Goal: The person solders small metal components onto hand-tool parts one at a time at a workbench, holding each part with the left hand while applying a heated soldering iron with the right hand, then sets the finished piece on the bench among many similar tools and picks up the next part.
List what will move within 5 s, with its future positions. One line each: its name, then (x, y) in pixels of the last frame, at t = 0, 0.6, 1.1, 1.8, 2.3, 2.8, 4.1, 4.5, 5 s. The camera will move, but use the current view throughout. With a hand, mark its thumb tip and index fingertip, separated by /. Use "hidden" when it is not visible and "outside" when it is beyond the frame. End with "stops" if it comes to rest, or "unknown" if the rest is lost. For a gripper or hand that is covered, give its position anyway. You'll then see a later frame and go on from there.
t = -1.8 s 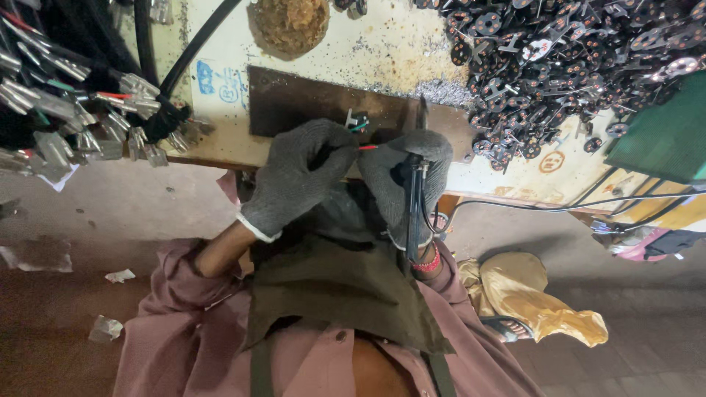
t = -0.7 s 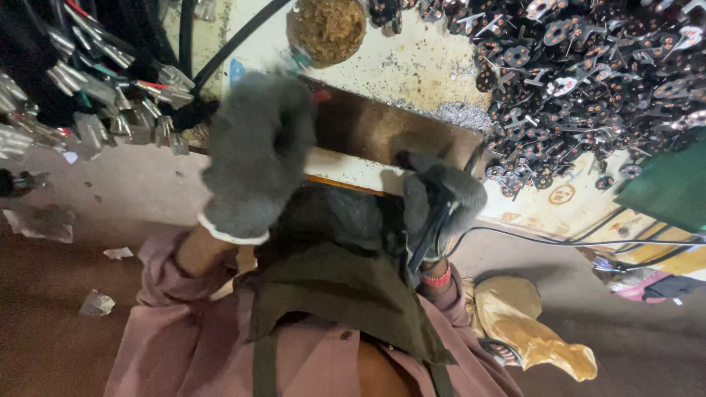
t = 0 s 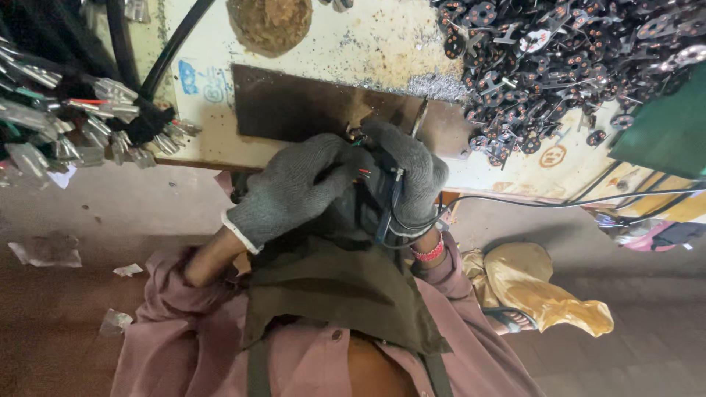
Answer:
soldering iron with blue handle: (397, 182) (391, 174) (398, 173) (389, 206) (393, 197) (396, 200) (463, 246) (472, 108) (429, 164)
black cable with red and green wires: (355, 160) (358, 152) (292, 154) (289, 154) (288, 155) (289, 157) (245, 150) stops
left hand: (347, 173)/(347, 163) (353, 156)/(350, 141) (349, 137)/(343, 123) (353, 137)/(346, 129) (351, 139)/(352, 124) (352, 142)/(347, 132) (307, 126)/(301, 125) (303, 113)/(299, 122) (304, 118)/(301, 122)
right hand: (360, 158)/(383, 138) (356, 152)/(381, 128) (358, 138)/(376, 120) (364, 186)/(381, 177) (369, 176)/(381, 170) (372, 180)/(385, 171) (434, 192)/(439, 188) (464, 69)/(491, 57) (403, 132)/(414, 125)

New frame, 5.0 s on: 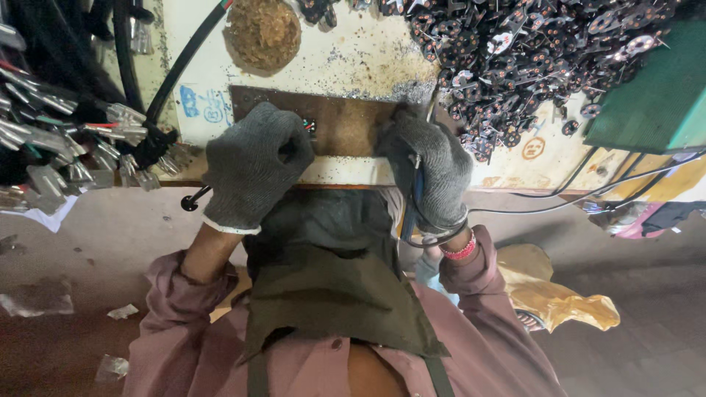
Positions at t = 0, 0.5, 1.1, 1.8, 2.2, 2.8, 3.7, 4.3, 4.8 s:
soldering iron with blue handle: (418, 165) (436, 154) (452, 166) (380, 185) (424, 179) (415, 173) (435, 177) (479, 194) (430, 208)
black cable with red and green wires: (248, 165) (249, 167) (247, 163) (291, 166) (298, 162) hidden hidden hidden hidden
black cable with red and green wires: (184, 57) (184, 57) (184, 57) (184, 57) (184, 57) (185, 38) (130, 124) (369, 210) (295, 149)
left hand: (297, 132)/(296, 136) (295, 130)/(294, 136) (290, 127)/(291, 133) (354, 155)/(343, 144) (290, 178)/(288, 153) (210, 62)/(176, 19) (25, 123)/(75, 128) (341, 219)/(346, 212) (299, 152)/(294, 146)
right hand: (391, 138)/(400, 130) (402, 130)/(424, 111) (437, 144)/(437, 134) (362, 165)/(360, 148) (410, 156)/(411, 144) (401, 147)/(406, 137) (421, 156)/(431, 141) (425, 161)/(428, 159) (429, 172)/(432, 171)

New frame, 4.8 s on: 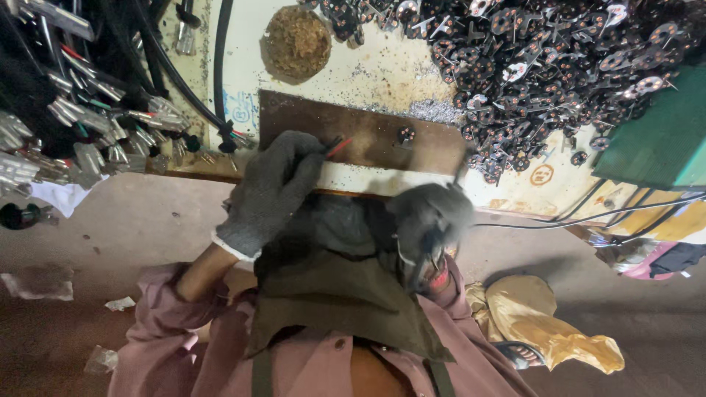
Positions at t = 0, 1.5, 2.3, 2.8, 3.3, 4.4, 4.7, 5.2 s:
soldering iron with blue handle: (438, 226) (422, 203) (432, 190) (423, 212) (398, 218) (407, 216) (409, 216) (402, 214)
black cable with red and green wires: (314, 157) (338, 190) (271, 128) (290, 171) stops
small black disc with metal terminals: (406, 135) (406, 135) (399, 140) (369, 142) stops
left hand: (317, 160)/(313, 154) (351, 194)/(352, 184) (294, 116)/(283, 112) (358, 153)/(349, 152) (364, 156)/(358, 146) (364, 166)/(363, 153) (359, 168)/(360, 156) (359, 164)/(354, 160)
right hand: (439, 191)/(442, 190) (379, 187)/(412, 167) (406, 152)/(434, 144) (401, 181)/(401, 170) (380, 196)/(391, 190) (386, 195)/(397, 189) (387, 198)/(398, 190) (380, 196)/(392, 187)

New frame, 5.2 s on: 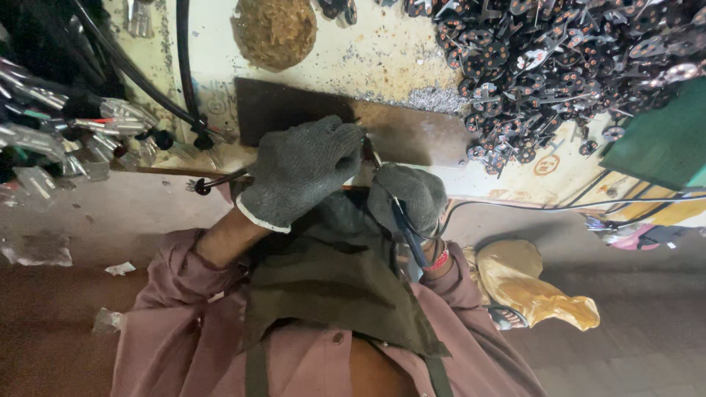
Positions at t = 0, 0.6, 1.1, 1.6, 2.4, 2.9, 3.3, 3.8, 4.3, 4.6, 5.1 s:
soldering iron with blue handle: (397, 205) (398, 204) (442, 210) (388, 168) (411, 186) (420, 177) (417, 174) (426, 177) (440, 186) (436, 184) (398, 181)
black cable with red and green wires: (281, 160) (281, 161) (264, 165) (277, 161) (290, 167) (332, 152) (302, 164) (321, 158) (182, 98) (210, 108) (299, 170)
small black disc with metal terminals: (362, 135) (362, 135) (350, 142) (351, 137) (354, 130) (341, 127) (339, 124) (351, 127) (285, 84) (209, 34) (360, 140)
left hand: (352, 151)/(347, 146) (357, 163)/(352, 144) (343, 155)/(344, 142) (357, 159)/(345, 138) (354, 142)/(331, 139) (343, 166)/(344, 151) (340, 162)/(341, 149) (351, 161)/(350, 153) (191, 58)/(205, 48) (254, 88)/(249, 80) (346, 173)/(344, 154)
right hand: (374, 185)/(388, 177) (375, 186)/(386, 178) (431, 189)/(428, 171) (374, 136)/(397, 125) (387, 166)/(402, 145) (376, 159)/(408, 134) (368, 161)/(401, 139) (377, 156)/(414, 136) (399, 159)/(443, 147) (392, 156)/(431, 147) (357, 164)/(385, 142)

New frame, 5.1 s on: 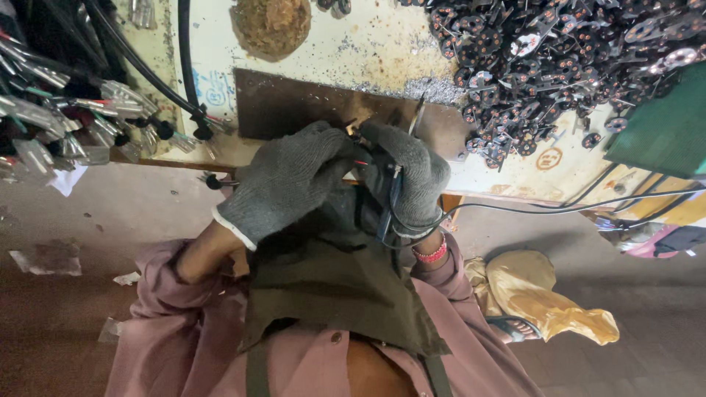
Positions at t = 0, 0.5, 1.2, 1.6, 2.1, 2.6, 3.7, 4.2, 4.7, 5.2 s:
soldering iron with blue handle: (397, 176) (404, 170) (401, 165) (405, 205) (398, 200) (401, 202) (397, 201) (459, 209) (448, 185) (426, 157)
black cable with red and green wires: (298, 165) (284, 156) (286, 156) (287, 157) (286, 156) (286, 157) (287, 155) (279, 157) (265, 154) (268, 153)
small black disc with metal terminals: (356, 131) (358, 129) (359, 129) (360, 131) (359, 129) (361, 132) (360, 130) (349, 135) (334, 124) (334, 127)
left hand: (345, 168)/(343, 150) (342, 147)/(347, 129) (351, 144)/(345, 125) (351, 138)/(346, 124) (352, 149)/(351, 133) (353, 151)/(351, 132) (349, 152)/(349, 136) (339, 141)/(337, 132) (323, 125)/(317, 128) (324, 131)/(320, 127)
right hand: (356, 161)/(383, 137) (379, 143)/(385, 128) (361, 144)/(375, 123) (385, 195)/(391, 171) (370, 191)/(384, 177) (381, 183)/(390, 179) (387, 175)/(389, 172) (439, 166)/(438, 157) (429, 135)/(443, 123) (398, 126)/(416, 117)

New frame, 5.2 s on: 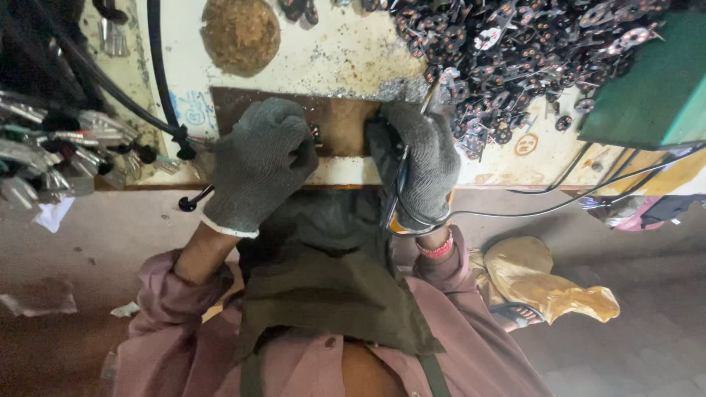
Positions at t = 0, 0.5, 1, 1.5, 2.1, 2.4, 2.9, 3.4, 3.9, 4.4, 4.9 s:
soldering iron with blue handle: (406, 154) (417, 165) (373, 177) (408, 194) (399, 177) (415, 184) (423, 195) (380, 200) (421, 213) (402, 185) (407, 205)
black cable with red and green wires: (252, 165) (269, 166) (268, 167) hidden hidden hidden hidden hidden hidden hidden hidden
black cable with red and green wires: (156, 57) (156, 57) (156, 57) (156, 57) (161, 32) (132, 172) (333, 192) (336, 183) (308, 164) (332, 175) (332, 178)
black cable with red and green wires: (101, 77) (101, 77) (101, 77) (101, 77) (101, 53) (101, 41) (128, 60) stops
small black disc with metal terminals: (314, 133) (343, 135) hidden hidden hidden hidden hidden hidden hidden hidden hidden
left hand: (305, 138)/(300, 135) (332, 150)/(330, 144) (330, 163)/(324, 137) (443, 186)/(482, 134) (158, 56)/(140, 47) (112, 106)/(92, 86) (317, 199)/(325, 161) (307, 170)/(290, 125) (311, 170)/(313, 159) (329, 183)/(324, 168) (330, 186)/(323, 160)
right hand: (376, 127)/(392, 116) (394, 140)/(399, 128) (365, 164)/(359, 146) (399, 149)/(404, 137) (385, 154)/(388, 139) (400, 149)/(402, 142) (405, 148)/(387, 157) (351, 169)/(340, 159) (390, 183)/(388, 168) (351, 169)/(383, 147) (358, 184)/(377, 161)

